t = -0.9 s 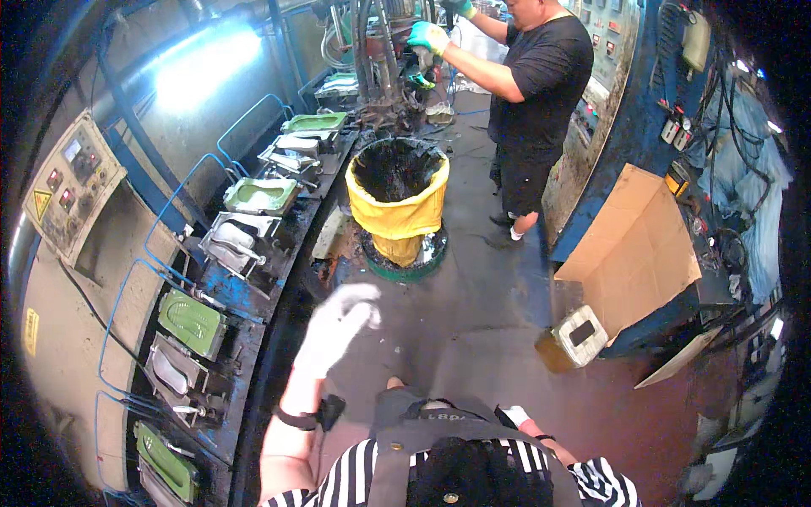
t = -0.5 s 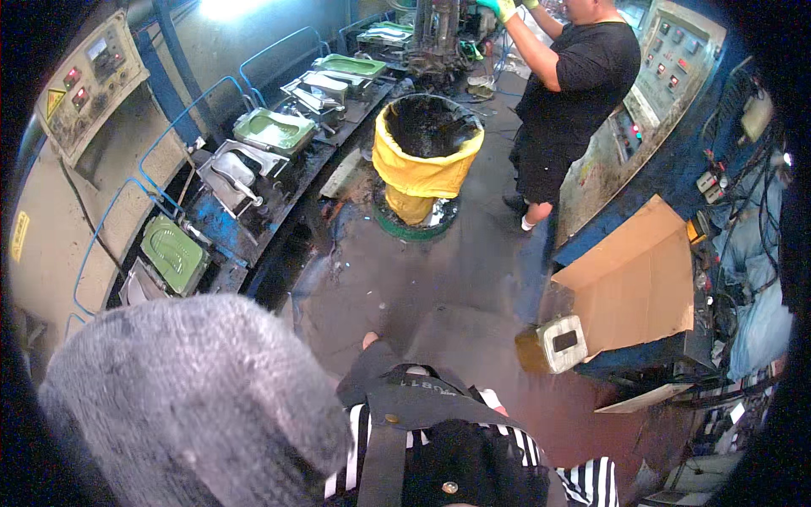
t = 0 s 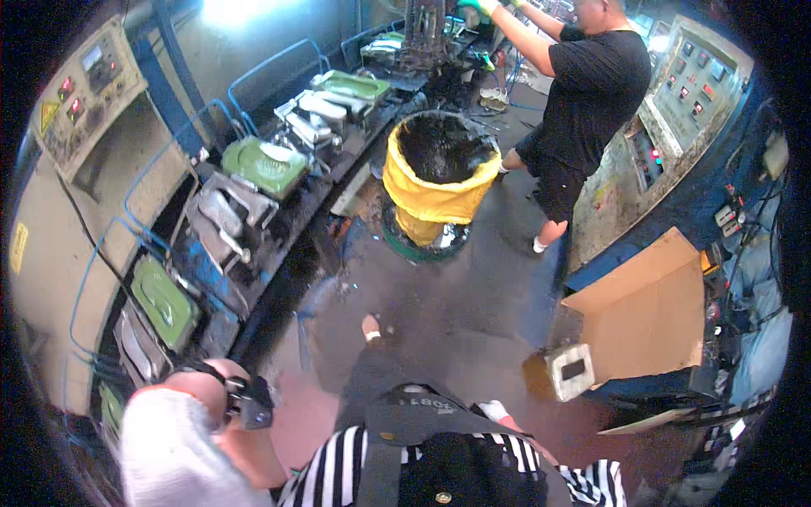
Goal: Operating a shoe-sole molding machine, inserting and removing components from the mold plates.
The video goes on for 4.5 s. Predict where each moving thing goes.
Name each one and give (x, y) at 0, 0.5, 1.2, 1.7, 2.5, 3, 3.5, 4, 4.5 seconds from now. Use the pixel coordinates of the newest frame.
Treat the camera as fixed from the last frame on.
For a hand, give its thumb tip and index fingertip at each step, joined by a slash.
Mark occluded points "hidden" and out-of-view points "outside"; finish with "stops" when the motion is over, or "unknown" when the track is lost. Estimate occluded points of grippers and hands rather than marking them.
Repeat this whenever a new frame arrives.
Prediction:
left hand: outside (259, 133)/(290, 133) (381, 67)/(392, 74) (431, 52)/(433, 68) (429, 83)/(428, 89) (404, 152)/(400, 160) (413, 108)/(413, 113) (404, 86)/(404, 89) (399, 69)/(402, 69)
right hand: (480, 403)/(477, 409) (499, 91)/(489, 102) (506, 10)/(495, 20) (517, 18)/(507, 26) (471, 110)/(472, 115) (491, 147)/(489, 151) (477, 121)/(478, 128) (439, 79)/(438, 83) (403, 72)/(401, 73)

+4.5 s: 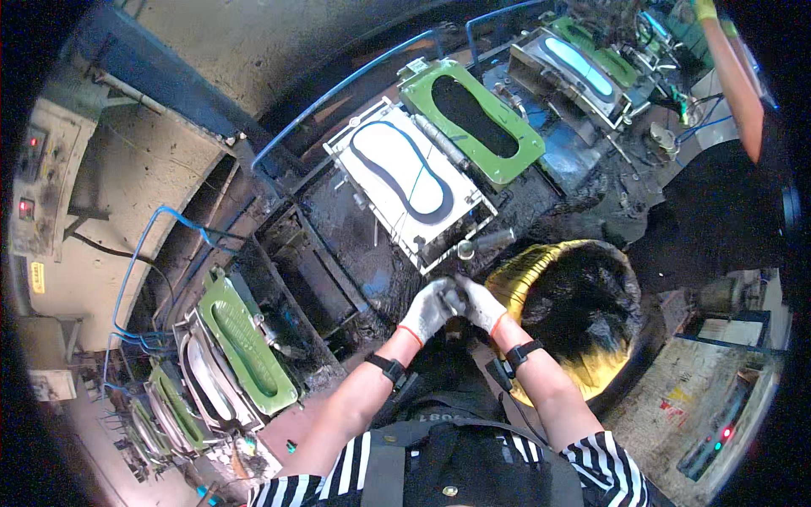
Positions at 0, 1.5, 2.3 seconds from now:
metal mold lid with white sole form: (405, 181) (447, 128) (455, 127)
left hand: (442, 280)/(449, 286) (572, 189)/(570, 186) (575, 197)/(573, 199)
right hand: (459, 276)/(449, 283) (542, 189)/(536, 190) (513, 109)/(502, 114)

